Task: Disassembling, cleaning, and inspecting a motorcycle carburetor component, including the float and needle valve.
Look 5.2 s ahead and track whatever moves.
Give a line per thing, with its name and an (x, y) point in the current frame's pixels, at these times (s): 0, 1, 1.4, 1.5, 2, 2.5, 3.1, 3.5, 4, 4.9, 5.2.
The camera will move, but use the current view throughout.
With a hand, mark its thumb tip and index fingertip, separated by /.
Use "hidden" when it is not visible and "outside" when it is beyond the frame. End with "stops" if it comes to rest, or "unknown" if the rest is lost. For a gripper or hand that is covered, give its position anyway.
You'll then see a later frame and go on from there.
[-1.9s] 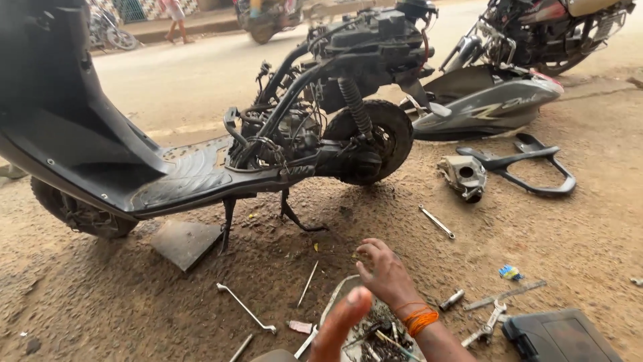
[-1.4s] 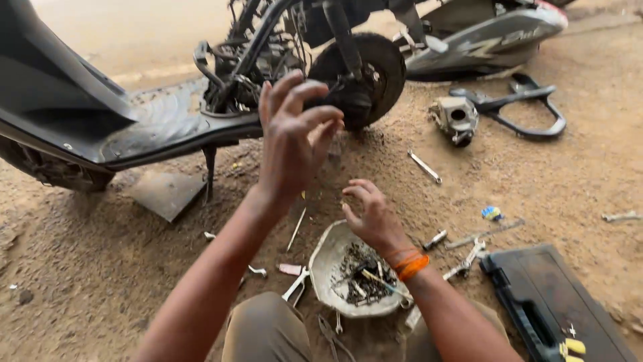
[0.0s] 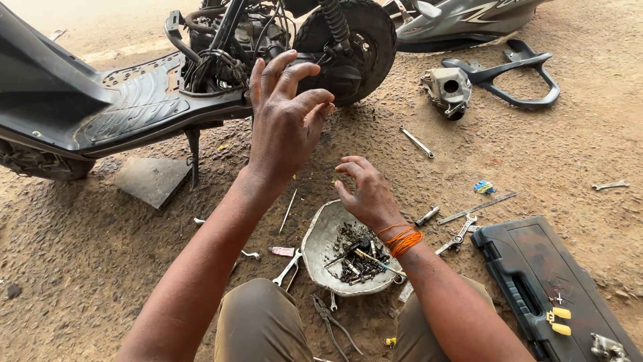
metal carburetor with black intake hose: hidden hidden hidden hidden outside outside (340, 229) (341, 230) (340, 230) (253, 307) (304, 230)
small brass jet: (333, 105) (346, 175) (356, 176) hidden hidden hidden (338, 212) (344, 217) (343, 222) hidden hidden
left hand: (328, 108)/(328, 106) (350, 179)/(345, 172) (331, 304)/(326, 289) outside outside outside (321, 223)/(325, 230) (329, 222)/(329, 228) (330, 222)/(329, 226) (386, 271)/(393, 270) (342, 252)/(351, 249)
right hand: (338, 184)/(339, 171) (358, 174)/(348, 172) (367, 176)/(362, 178) (371, 183)/(366, 186) unknown

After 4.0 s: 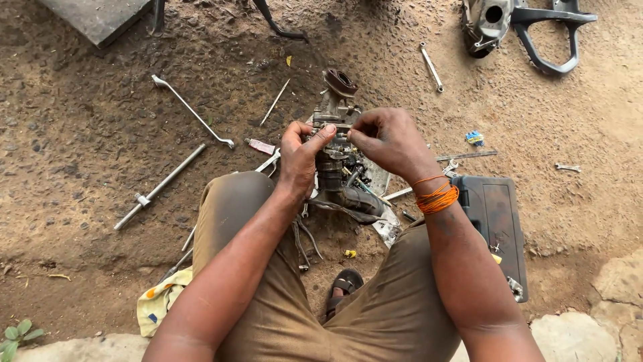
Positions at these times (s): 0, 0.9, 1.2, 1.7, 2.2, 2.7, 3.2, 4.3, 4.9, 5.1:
metal carburetor with black intake hose: (336, 139) (215, 206) (291, 127) (337, 180) (371, 218) (378, 236) (377, 237) (331, 155) stops
green-handled screwdriver: outside outside outside outside (451, 228) (438, 227) (436, 227) (400, 149) (406, 156) (406, 156)
left hand: (328, 127)/(320, 130) (359, 191)/(365, 191) (327, 164)/(334, 162) (321, 145)/(344, 151) (354, 173)/(372, 206) (371, 192)/(383, 220) (369, 192)/(383, 218) (314, 128)/(328, 145) (314, 128)/(325, 135) (317, 127)/(323, 127)
right hand: (351, 134)/(358, 134) (401, 298)/(404, 294) (450, 307)/(452, 317) outside (498, 251)/(523, 239) (477, 242)/(499, 231) (475, 242)/(495, 229) (401, 151)/(404, 144) (403, 159)/(406, 148) (408, 152)/(411, 146)

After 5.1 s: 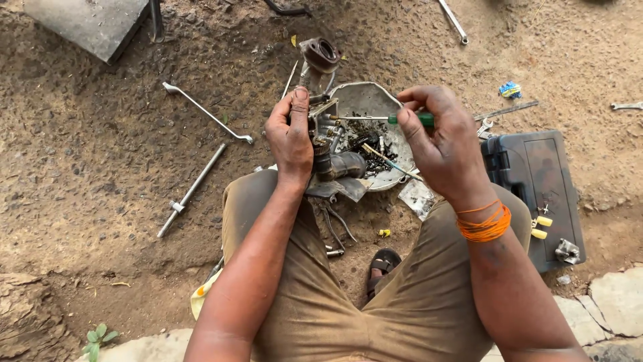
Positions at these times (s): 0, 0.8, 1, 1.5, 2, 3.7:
metal carburetor with black intake hose: (321, 123) (323, 122) (323, 123) (322, 120) (327, 132) (284, 187)
green-handled screwdriver: (393, 120) (393, 122) (396, 123) (394, 123) (384, 145) outside
left hand: (299, 93)/(309, 91) (303, 93)/(306, 90) (304, 94)/(307, 91) (300, 92)/(304, 88) (326, 104)/(324, 100) (283, 185)/(289, 165)
right hand: (402, 111)/(407, 102) (401, 114)/(397, 110) (406, 113)/(400, 108) (395, 120)/(396, 107) (387, 152)/(408, 156) (554, 277)/(577, 251)

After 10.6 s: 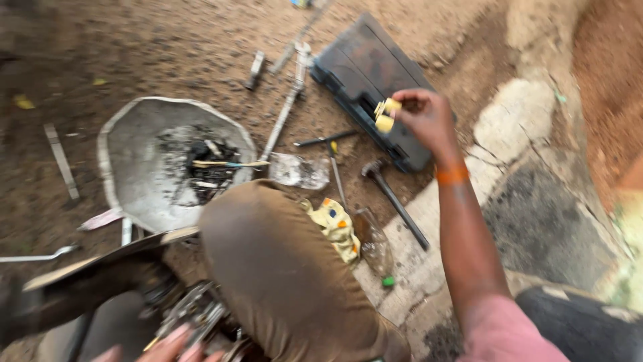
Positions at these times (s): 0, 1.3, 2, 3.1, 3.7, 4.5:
metal carburetor with black intake hose: (196, 317) (184, 329) stops
yellow plastic carburetor float: (386, 115) outside outside outside outside (82, 357)
small metal needle valve: hidden hidden (113, 360) outside outside (259, 245)
left hand: (182, 351)/(160, 337) outside outside outside outside outside/(55, 358)
right hand: (393, 114)/(396, 97) (269, 262)/(264, 230) outside/(133, 352) outside/(95, 357) outside/(87, 349) (273, 247)/(261, 249)

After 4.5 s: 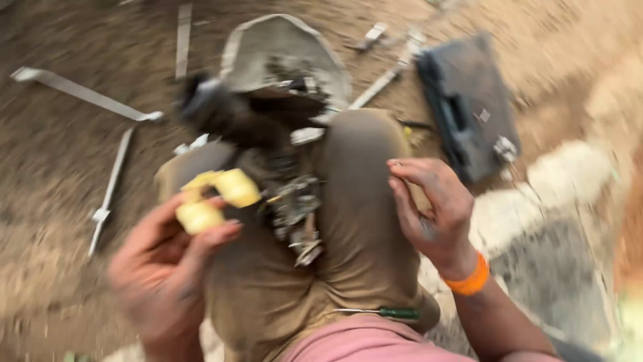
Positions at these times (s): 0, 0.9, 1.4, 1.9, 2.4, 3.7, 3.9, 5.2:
yellow plastic carburetor float: (216, 199) (189, 89) (171, 16) (271, 24) (285, 32) (272, 10) (276, 19) (262, 14)
small metal needle valve: (394, 164) (408, 221) stops
clear plastic bottle with green cap: hidden (399, 208) (471, 179) outside outside outside outside outside
left hand: (219, 226)/(192, 192) (131, 248)/(141, 217) (123, 8)/(149, 0) (243, 8)/(263, 8) (257, 12)/(279, 20) (258, 28)/(268, 3) (254, 30)/(274, 6) (226, 0)/outside
right hand: (394, 174)/(395, 167) (443, 174)/(447, 174) (470, 180)/(462, 170) (440, 12)/outside outside outside outside outside

